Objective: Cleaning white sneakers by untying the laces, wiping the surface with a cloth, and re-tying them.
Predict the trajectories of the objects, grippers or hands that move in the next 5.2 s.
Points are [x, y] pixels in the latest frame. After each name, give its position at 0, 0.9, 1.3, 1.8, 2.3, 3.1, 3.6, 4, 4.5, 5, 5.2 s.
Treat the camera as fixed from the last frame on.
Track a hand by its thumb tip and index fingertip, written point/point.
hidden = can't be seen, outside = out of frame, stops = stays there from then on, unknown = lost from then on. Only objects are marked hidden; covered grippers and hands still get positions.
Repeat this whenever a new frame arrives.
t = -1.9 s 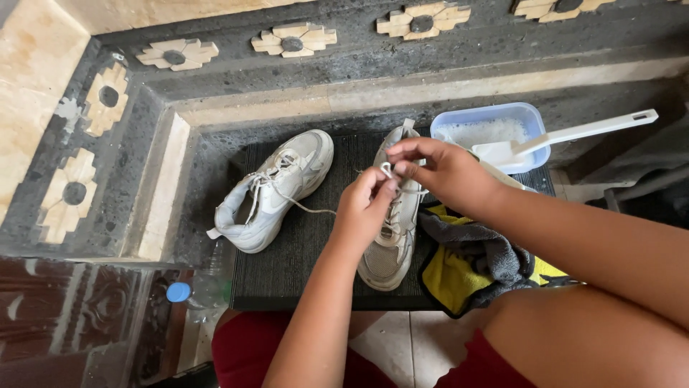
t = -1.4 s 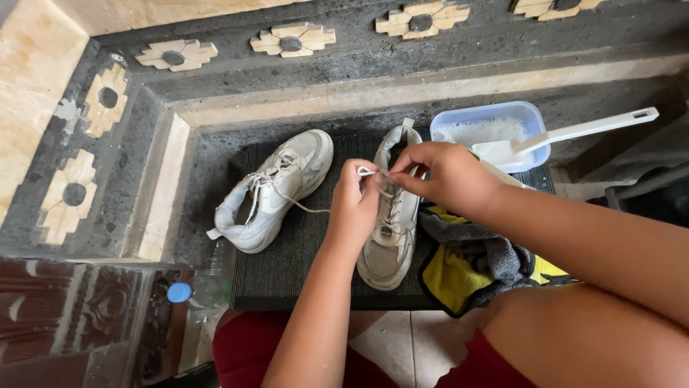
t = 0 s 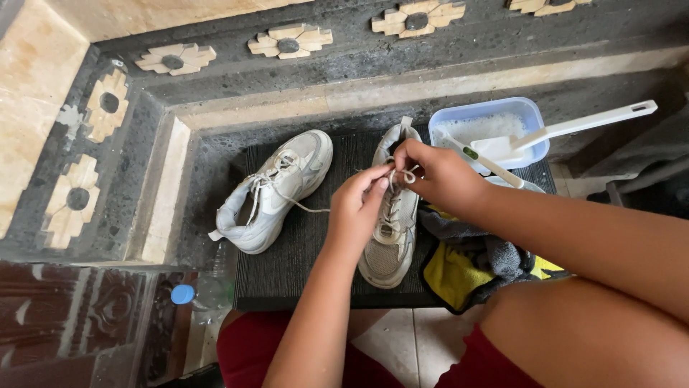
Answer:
white shoelace: [397, 180] [393, 189] [398, 192] [400, 190] [400, 188] [406, 180] [412, 180] [411, 180] [410, 173] stops
left hand: [384, 181]/[390, 168] [335, 181]/[345, 185] [351, 195]/[356, 195] [359, 205]/[358, 204] [362, 211]/[360, 204] [367, 211]/[372, 216] [380, 213]/[361, 230] [378, 204]/[358, 228] [368, 197]/[353, 214] stops
right hand: [396, 179]/[401, 169] [432, 193]/[434, 197] [429, 187]/[434, 189] [431, 196]/[438, 195] [437, 186]/[433, 183] [456, 176]/[452, 176] [466, 157]/[460, 159] [453, 162]/[472, 168] [452, 151]/[469, 156] [448, 154]/[469, 159] [445, 154]/[467, 160]

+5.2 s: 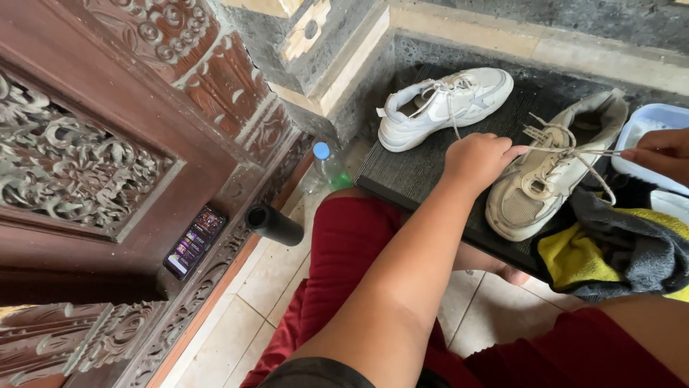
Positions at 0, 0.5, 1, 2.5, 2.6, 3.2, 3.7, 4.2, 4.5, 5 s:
white shoelace: [568, 152] [570, 150] [568, 148] [560, 153] [560, 153] [580, 165] [561, 162] [558, 163] [561, 167] [560, 169]
left hand: [524, 150]/[494, 162] [524, 148]/[494, 160] [523, 148]/[493, 159] [513, 155]/[484, 163] [515, 155]/[483, 164] [507, 163]/[488, 158] [484, 173]/[474, 165] [465, 173]/[484, 153] [457, 175]/[486, 158] [459, 176]/[483, 162]
right hand: [623, 153]/[644, 170] [626, 149]/[646, 166] [626, 146]/[642, 160] [625, 154]/[633, 162] [622, 153]/[633, 159] [647, 159]/[653, 161] [625, 150]/[629, 148] [664, 176]/[647, 161] outside/[652, 179] [688, 200]/[656, 175]

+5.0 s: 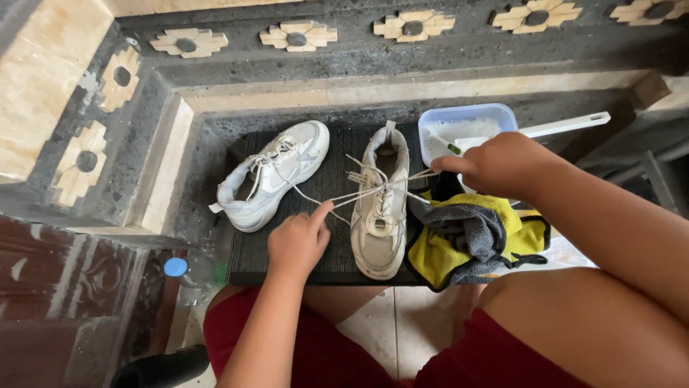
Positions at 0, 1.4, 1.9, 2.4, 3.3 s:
white shoelace: [386, 186] [402, 167] [377, 186] [372, 189] hidden
left hand: [317, 225]/[330, 205] [340, 199]/[331, 209] [324, 203]/[315, 201] [298, 221]/[296, 192] outside
right hand: [472, 175]/[446, 165] [446, 140]/[442, 137] [443, 167]/[432, 153] [372, 164]/[365, 156] outside

